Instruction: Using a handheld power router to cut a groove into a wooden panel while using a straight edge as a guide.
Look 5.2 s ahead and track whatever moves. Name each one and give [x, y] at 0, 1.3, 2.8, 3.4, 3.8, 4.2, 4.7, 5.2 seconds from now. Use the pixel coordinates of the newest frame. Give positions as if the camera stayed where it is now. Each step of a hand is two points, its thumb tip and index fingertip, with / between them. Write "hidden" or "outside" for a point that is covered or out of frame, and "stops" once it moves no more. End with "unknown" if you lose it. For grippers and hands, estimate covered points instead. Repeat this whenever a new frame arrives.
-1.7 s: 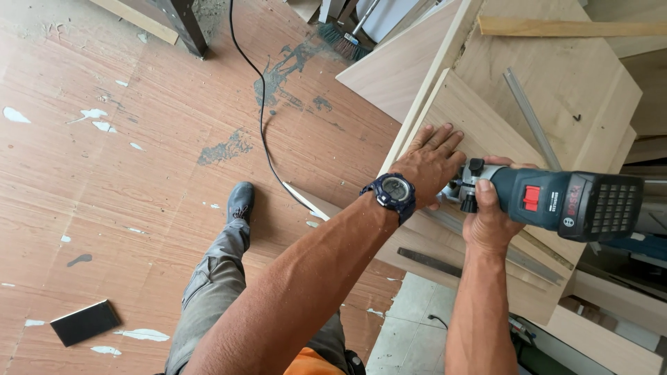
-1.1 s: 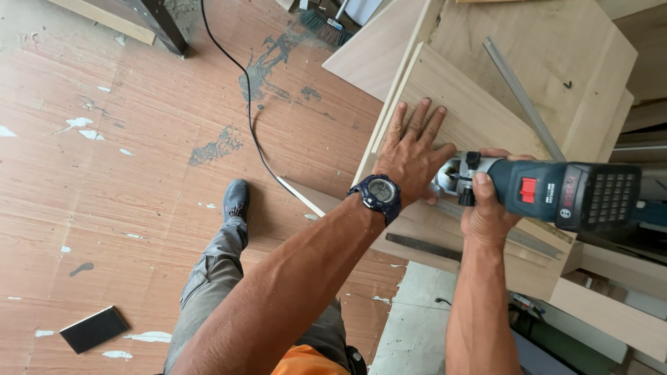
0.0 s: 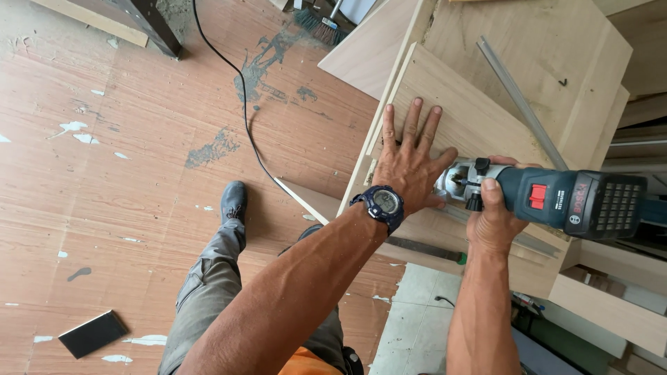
blue Bosch cordless router: [549, 197] [554, 199] [557, 197] [562, 203] [564, 208] [560, 199] [558, 205] [566, 211]
left hand: [441, 210]/[450, 157] [446, 209]/[459, 161] [450, 206]/[466, 157] [455, 211]/[470, 161] [458, 214]/[473, 164] [454, 209]/[468, 162] [455, 213]/[469, 165] [460, 217]/[476, 167]
right hand: [485, 179]/[521, 168] [492, 182]/[527, 172] [496, 180]/[530, 171] [499, 185]/[534, 176] [504, 189]/[539, 182] [498, 183]/[534, 176] [499, 188]/[535, 179] [510, 192]/[546, 185]

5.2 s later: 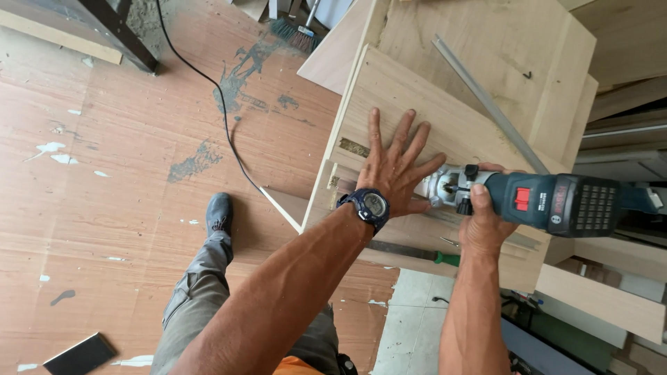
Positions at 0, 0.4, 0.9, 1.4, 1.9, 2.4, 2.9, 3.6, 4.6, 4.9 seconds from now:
blue Bosch cordless router: [529, 198] [525, 200] [528, 199] [534, 203] [532, 200] [531, 193] [539, 201] [536, 201] [540, 213] [538, 212]
grooved wooden panel: [435, 147] [438, 147] [442, 149] [443, 146] [442, 144] [442, 143] [443, 143] [442, 149] stops
left hand: [429, 211]/[441, 159] [430, 210]/[435, 164] [434, 208]/[445, 160] [436, 213]/[449, 160] [435, 211]/[445, 161] [435, 207]/[444, 156] [438, 209]/[454, 159] [408, 209]/[442, 156] [441, 212]/[445, 169] [440, 215]/[452, 168]
right hand: [474, 182]/[509, 172] [469, 184]/[503, 175] [471, 181]/[508, 170] [481, 185]/[515, 176] [477, 183]/[510, 174] [473, 177]/[509, 168] [485, 184]/[518, 175] [482, 185]/[516, 177] [486, 193]/[521, 187] [485, 194]/[520, 186]

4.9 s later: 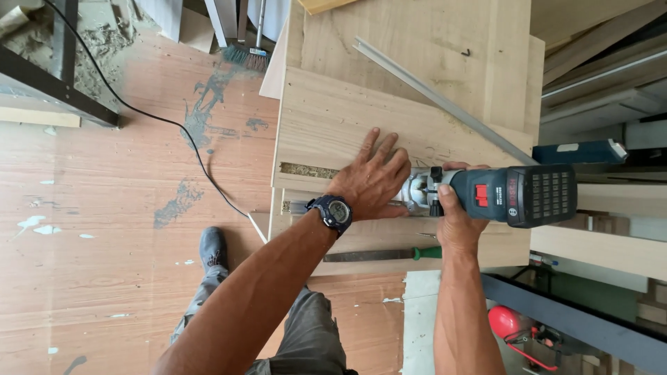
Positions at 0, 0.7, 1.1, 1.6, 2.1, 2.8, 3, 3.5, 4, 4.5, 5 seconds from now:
blue Bosch cordless router: [492, 194] [484, 191] [499, 187] [497, 189] [502, 186] [493, 183] [486, 182] [499, 183] [510, 186] stops
left hand: [405, 213]/[404, 165] [399, 213]/[401, 166] [406, 207]/[417, 161] [405, 204]/[417, 159] [405, 205]/[418, 159] [402, 205]/[412, 153] [402, 209]/[410, 153] [404, 207]/[419, 156] stops
right hand: [437, 186]/[470, 170] [430, 183]/[463, 164] [446, 179]/[478, 165] [443, 181]/[475, 167] [448, 180]/[480, 165] [440, 176]/[472, 161] [433, 176]/[465, 159] [445, 177]/[478, 162] [457, 181]/[487, 168] [453, 180]/[485, 165] [457, 183]/[487, 170]

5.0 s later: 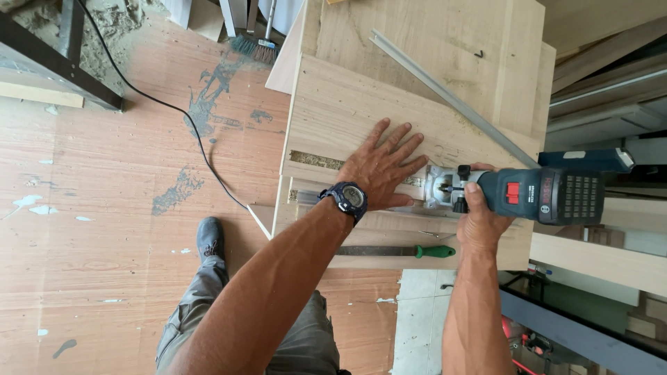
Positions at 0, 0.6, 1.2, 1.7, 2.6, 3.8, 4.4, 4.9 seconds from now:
blue Bosch cordless router: [519, 193] [494, 190] [515, 191] [521, 193] [521, 186] [535, 194] [537, 194] [542, 193]
left hand: [413, 204]/[427, 159] [408, 217]/[424, 159] [412, 214]/[419, 161] [432, 217]/[441, 168] [432, 210]/[440, 165] [438, 211]/[450, 166] [440, 207]/[458, 165] [440, 207]/[457, 166]
right hand: [465, 183]/[496, 172] [440, 181]/[473, 166] [459, 183]/[491, 170] [471, 184]/[502, 172] [468, 178]/[496, 166] [481, 184]/[511, 174] [484, 183]/[513, 173] [487, 183]/[518, 176]

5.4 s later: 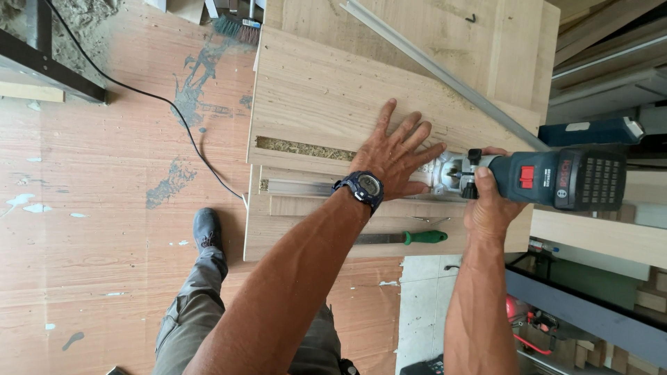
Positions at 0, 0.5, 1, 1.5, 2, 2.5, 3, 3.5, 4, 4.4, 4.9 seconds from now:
blue Bosch cordless router: [535, 177] [529, 169] [541, 173] [538, 175] [536, 174] [542, 169] [550, 172] [549, 178] [540, 177] [530, 176] [515, 176]
left hand: [426, 190]/[443, 147] [428, 191]/[442, 141] [428, 191]/[440, 143] [427, 190]/[439, 144] [428, 190]/[440, 142] [426, 190]/[439, 143] [428, 190]/[440, 143] [426, 190]/[440, 142] [426, 190]/[439, 143] [427, 190]/[439, 143] [423, 205]/[433, 145]
right hand: [476, 166]/[509, 158] [470, 160]/[502, 149] [483, 165]/[516, 156] [480, 165]/[514, 154] [477, 164]/[508, 152] [482, 161]/[513, 150] [495, 166]/[525, 152] [493, 171]/[526, 162] [483, 169]/[516, 158] [471, 166]/[504, 154] [456, 166]/[491, 152]

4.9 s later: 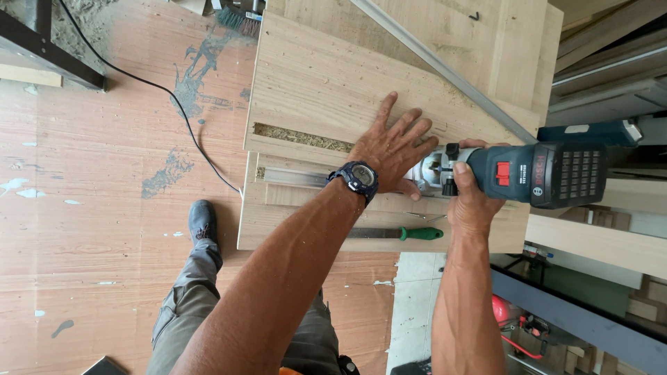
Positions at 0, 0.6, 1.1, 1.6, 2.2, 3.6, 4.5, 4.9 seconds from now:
blue Bosch cordless router: [514, 173] [488, 170] [442, 159] [383, 146] [317, 133] [521, 162] [544, 177] [540, 175]
grooved wooden panel: [384, 117] [383, 120] [368, 122] [360, 120] [327, 129] [404, 116] [391, 119] [390, 119]
left hand: [420, 200]/[433, 141] [403, 199]/[423, 133] [315, 174]/[330, 100] [302, 171]/[310, 92] [289, 188]/[227, 57] [416, 188]/[432, 136] [444, 194]/[459, 147] [442, 192]/[455, 145]
right hand: [454, 162]/[490, 148] [425, 158]/[463, 141] [383, 157]/[413, 136] [317, 145]/[354, 115] [251, 139]/[288, 102] [464, 152]/[493, 140] [491, 163]/[519, 155] [486, 162]/[515, 153]

